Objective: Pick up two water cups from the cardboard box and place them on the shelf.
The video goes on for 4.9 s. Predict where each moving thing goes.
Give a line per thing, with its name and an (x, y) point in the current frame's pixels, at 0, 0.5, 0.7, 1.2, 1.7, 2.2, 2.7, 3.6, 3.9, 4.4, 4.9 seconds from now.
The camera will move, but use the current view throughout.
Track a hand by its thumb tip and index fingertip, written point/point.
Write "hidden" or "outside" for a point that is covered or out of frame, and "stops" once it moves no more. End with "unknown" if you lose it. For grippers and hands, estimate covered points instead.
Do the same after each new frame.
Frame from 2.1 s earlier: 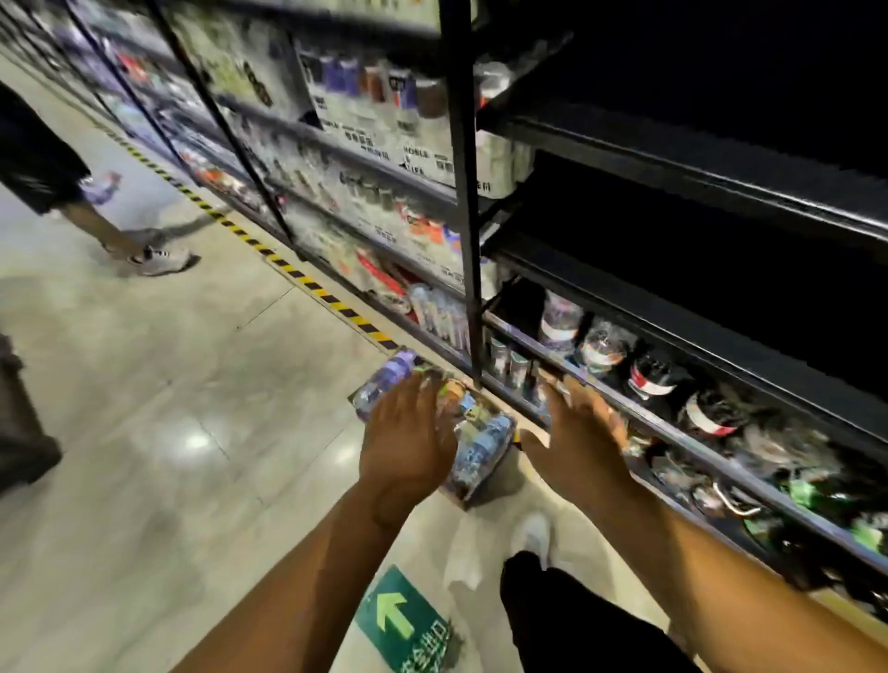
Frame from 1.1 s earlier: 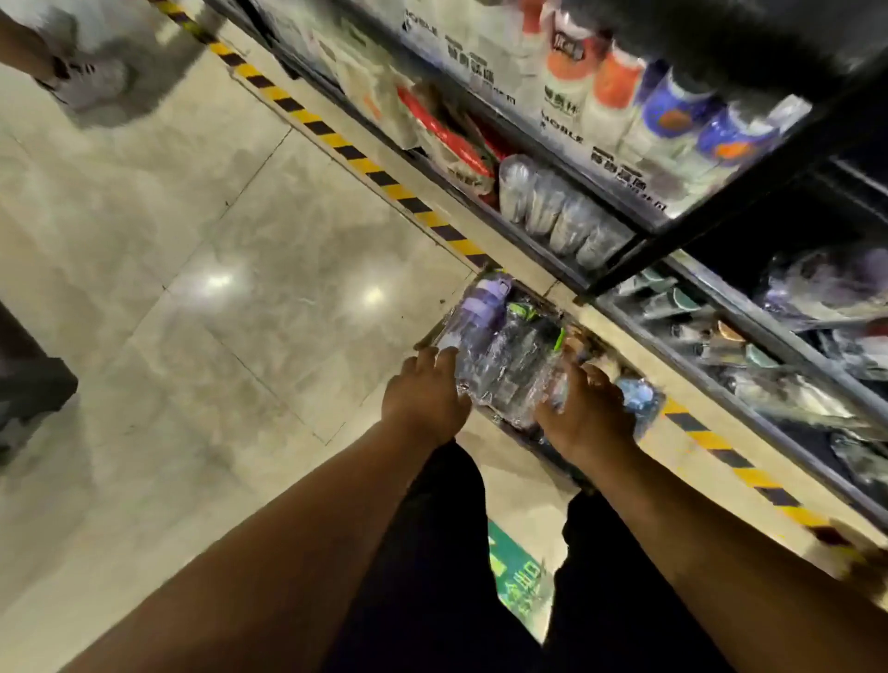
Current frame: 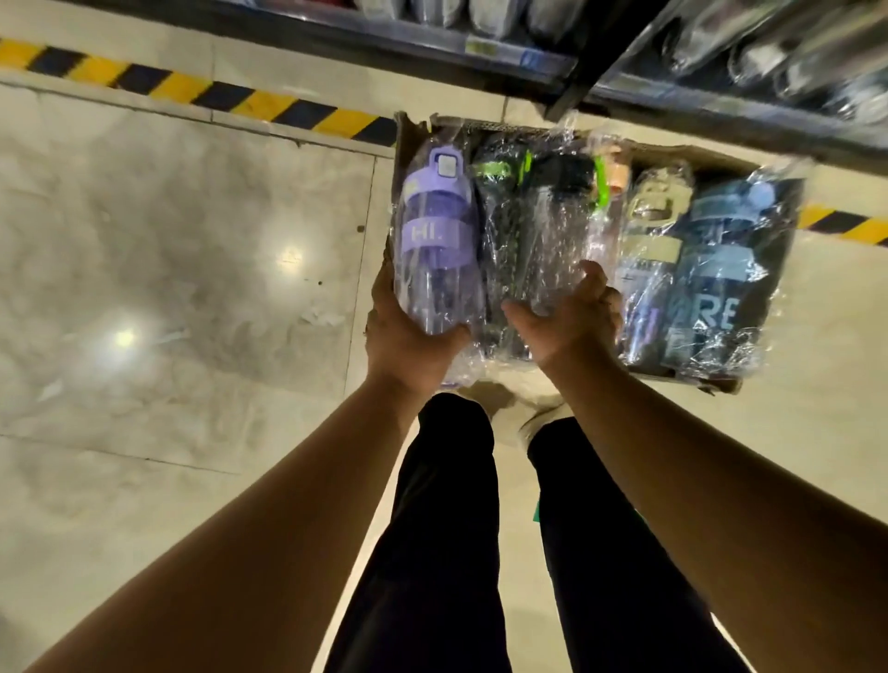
purple water bottle in plastic wrap: (438, 253) (444, 288) (484, 257) hidden hidden hidden hidden hidden hidden hidden hidden
clear MAKE IT bottle with black and green lid: (555, 247) (563, 250) (638, 242) hidden hidden hidden hidden hidden hidden hidden hidden
left hand: (475, 327)/(400, 269) (473, 364)/(412, 295) (494, 371)/(463, 263) unknown
right hand: (510, 299)/(592, 257) (510, 295)/(593, 259) (573, 300)/(644, 255) unknown

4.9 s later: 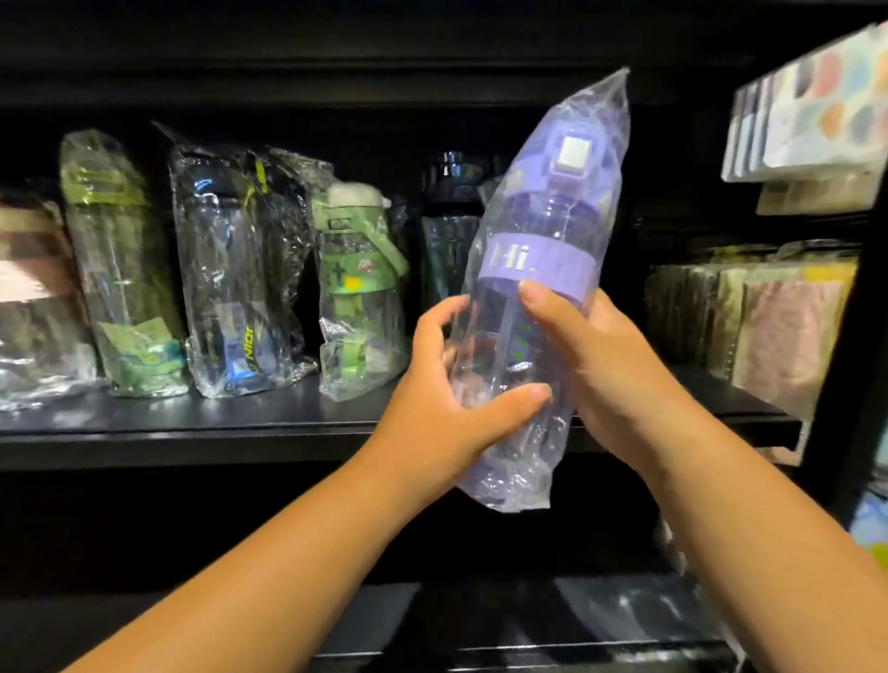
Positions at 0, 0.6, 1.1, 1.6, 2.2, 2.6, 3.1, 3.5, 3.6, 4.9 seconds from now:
purple water bottle in plastic wrap: (537, 305) (639, 272) (610, 270) (619, 267) stops
left hand: (550, 399)/(485, 301) (487, 392)/(479, 389) (484, 395)/(475, 403) (483, 400)/(473, 409) (417, 537)/(416, 454) outside unknown
right hand: (514, 287)/(503, 270) (604, 272)/(660, 239) (575, 322)/(651, 259) (585, 326)/(657, 278) (471, 515)/(516, 443) outside unknown

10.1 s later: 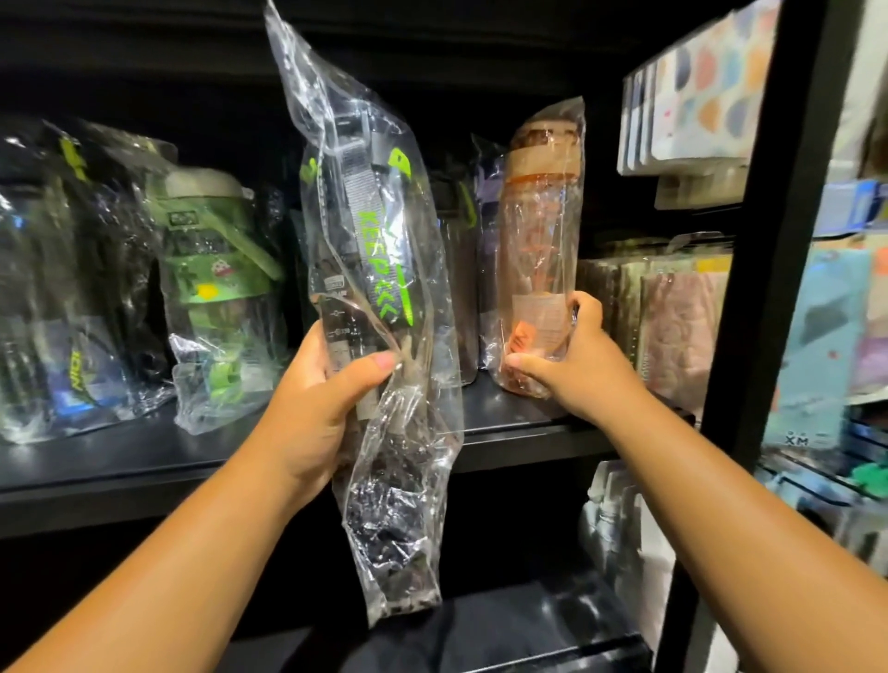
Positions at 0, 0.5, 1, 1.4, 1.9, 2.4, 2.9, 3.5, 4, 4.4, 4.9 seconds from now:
dark KEEP bottle with strap in plastic wrap: (377, 284) (383, 286) (388, 286) (388, 285) (467, 276) (494, 248) (475, 262) (441, 277) (434, 274) (431, 271) (401, 306)
left hand: (398, 374)/(385, 316) (405, 378)/(388, 317) (408, 376)/(393, 319) (407, 371)/(390, 317) (484, 362)/(424, 273) (363, 404)/(365, 378) (362, 422)/(368, 414) (367, 424)/(367, 414) (366, 420)/(368, 412) (360, 417)/(365, 415) outside/(189, 572)
right hand: (506, 359)/(566, 291) (507, 354)/(566, 287) (506, 348)/(563, 287) (503, 335)/(568, 283) (449, 269)/(458, 262) (462, 273)/(525, 239) (442, 375)/(524, 282) (428, 367)/(488, 300) (421, 354)/(476, 313) (417, 355)/(496, 296) outside/(345, 558)

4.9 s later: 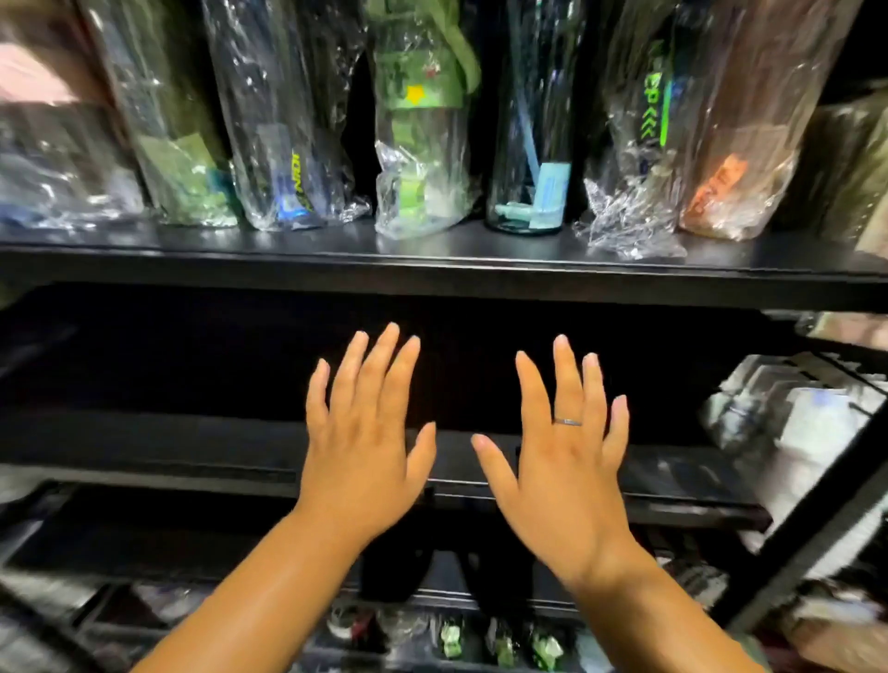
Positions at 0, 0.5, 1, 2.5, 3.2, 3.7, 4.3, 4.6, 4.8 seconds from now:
left hand: (427, 427)/(405, 344) outside outside outside outside outside outside outside outside
right hand: (481, 434)/(526, 362) outside outside outside outside outside outside outside outside

